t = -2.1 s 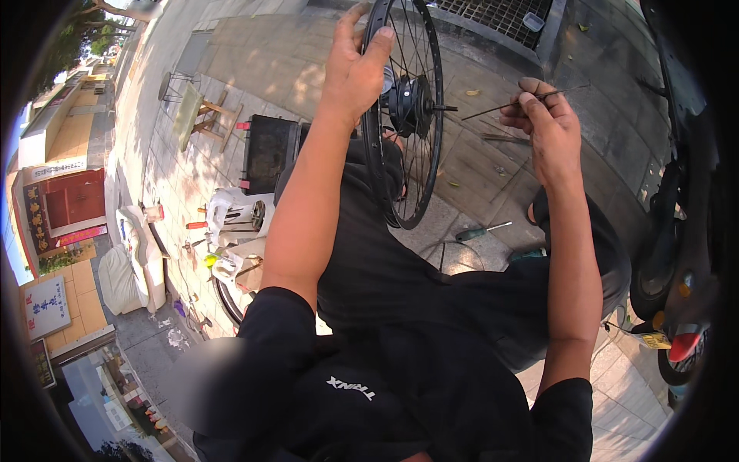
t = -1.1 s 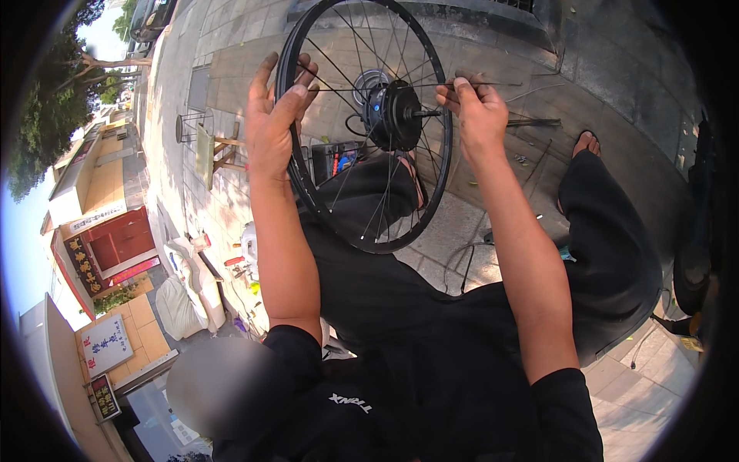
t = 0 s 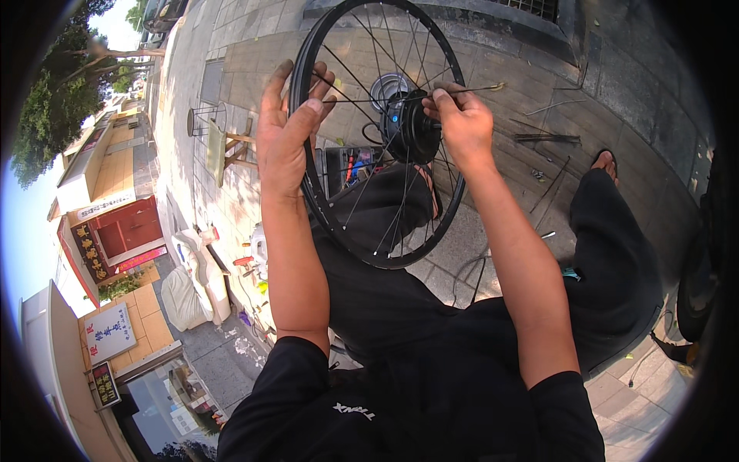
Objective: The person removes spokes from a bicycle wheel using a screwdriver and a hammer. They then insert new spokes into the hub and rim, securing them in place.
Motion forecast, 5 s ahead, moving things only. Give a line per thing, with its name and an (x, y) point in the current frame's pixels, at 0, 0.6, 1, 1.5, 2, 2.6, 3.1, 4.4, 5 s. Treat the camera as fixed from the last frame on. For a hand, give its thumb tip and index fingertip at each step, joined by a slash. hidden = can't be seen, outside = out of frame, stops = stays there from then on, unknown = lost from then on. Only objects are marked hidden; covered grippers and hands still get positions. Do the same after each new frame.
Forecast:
black bicycle wheel with hub motor: (393, 127) (397, 128) (394, 132) (423, 151) (434, 155) (436, 156) (439, 156) (434, 191) (432, 202)
left hand: (317, 99)/(294, 65) (332, 100)/(304, 61) (345, 101)/(316, 57) (347, 81)/(367, 61) (363, 141)/(364, 128) (365, 159)/(361, 136) (361, 172)/(357, 143) (323, 158)/(319, 142) (321, 157)/(331, 148)
right hand: (437, 92)/(434, 89) (432, 98)/(436, 99) (426, 94)/(444, 113) (340, 56)/(394, 16) (347, 181)/(357, 115) (346, 184)/(359, 115) (355, 183)/(366, 111) (344, 251)/(338, 198) (384, 298)/(394, 239)

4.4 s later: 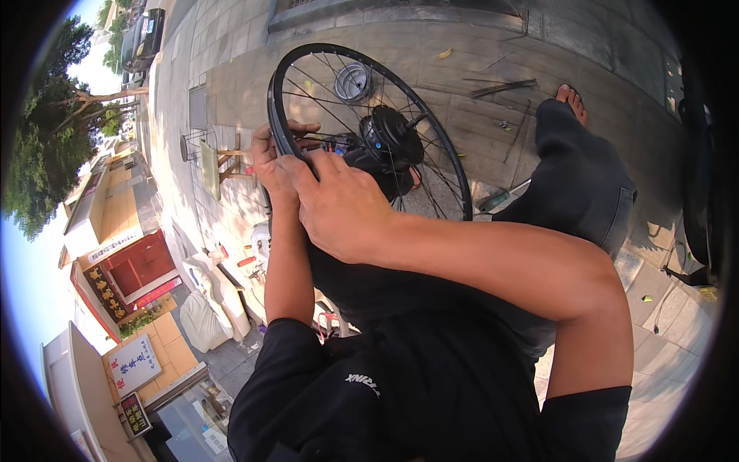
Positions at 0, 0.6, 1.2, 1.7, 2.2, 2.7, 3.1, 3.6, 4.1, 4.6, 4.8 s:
black bicycle wheel with hub motor: (381, 141) (375, 147) (356, 152) (400, 126) (416, 116) (415, 119) (411, 121) (421, 131) (410, 133) (407, 127) (410, 120)
thin black spoke: hidden hidden hidden (466, 156) (484, 144) (483, 144) (476, 148) (380, 98) (351, 93) (355, 66) hidden
left hand: (284, 134)/(281, 124) (282, 133)/(290, 125) (390, 196)/(388, 187) (478, 182)/(478, 167) (497, 167)/(496, 154) (502, 165)/(496, 154) (499, 156)/(488, 146) (385, 90)/(382, 76) (355, 91)/(350, 75) (361, 71)/(355, 57) (378, 71)/(367, 53)
right hand: (308, 202)/(294, 156) (346, 237)/(341, 178) (392, 167)/(387, 116) (448, 95)/(453, 46) (472, 71)/(471, 32) (477, 74)/(472, 43) (470, 83)/(466, 41) (470, 104)/(471, 56) (447, 101)/(459, 57) (423, 75)/(430, 38) (407, 64)/(415, 27)

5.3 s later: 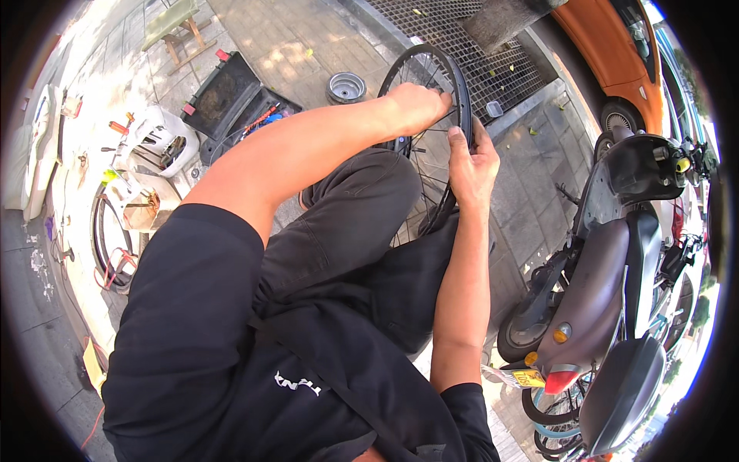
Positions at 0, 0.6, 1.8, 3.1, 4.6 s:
black bicycle wheel with hub motor: (418, 143) (429, 142) (421, 144) (432, 136) (431, 139)
left hand: (430, 112)/(435, 103) (436, 116)/(440, 109) (421, 116)/(443, 109) (436, 160)/(441, 151) (452, 158)/(454, 149)
right hand: (455, 130)/(469, 117) (481, 121)/(471, 109) (454, 123)/(454, 125) (470, 117)/(463, 133) (456, 181)/(471, 163)

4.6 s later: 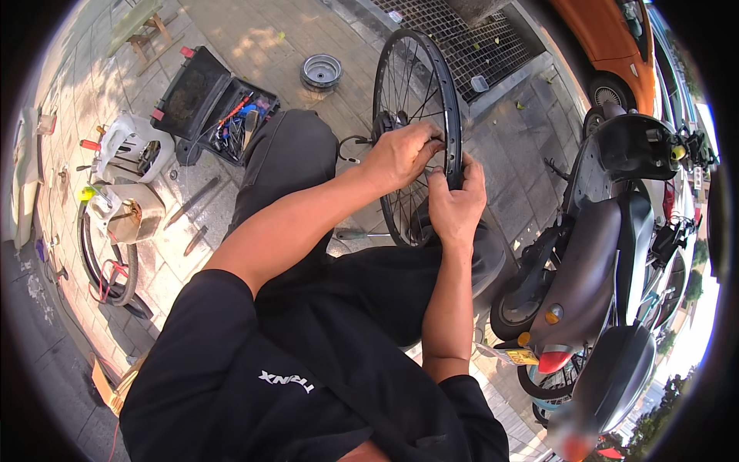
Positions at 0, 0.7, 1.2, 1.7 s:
black bicycle wheel with hub motor: (411, 127) (415, 132) (407, 126) (409, 110)
left hand: (435, 146)/(437, 137) (441, 135)/(447, 130) (408, 109)/(417, 101) (389, 104)/(391, 98)
right hand: (440, 173)/(456, 152) (431, 175)/(448, 159) (491, 157)/(490, 155) (423, 192)/(426, 191)

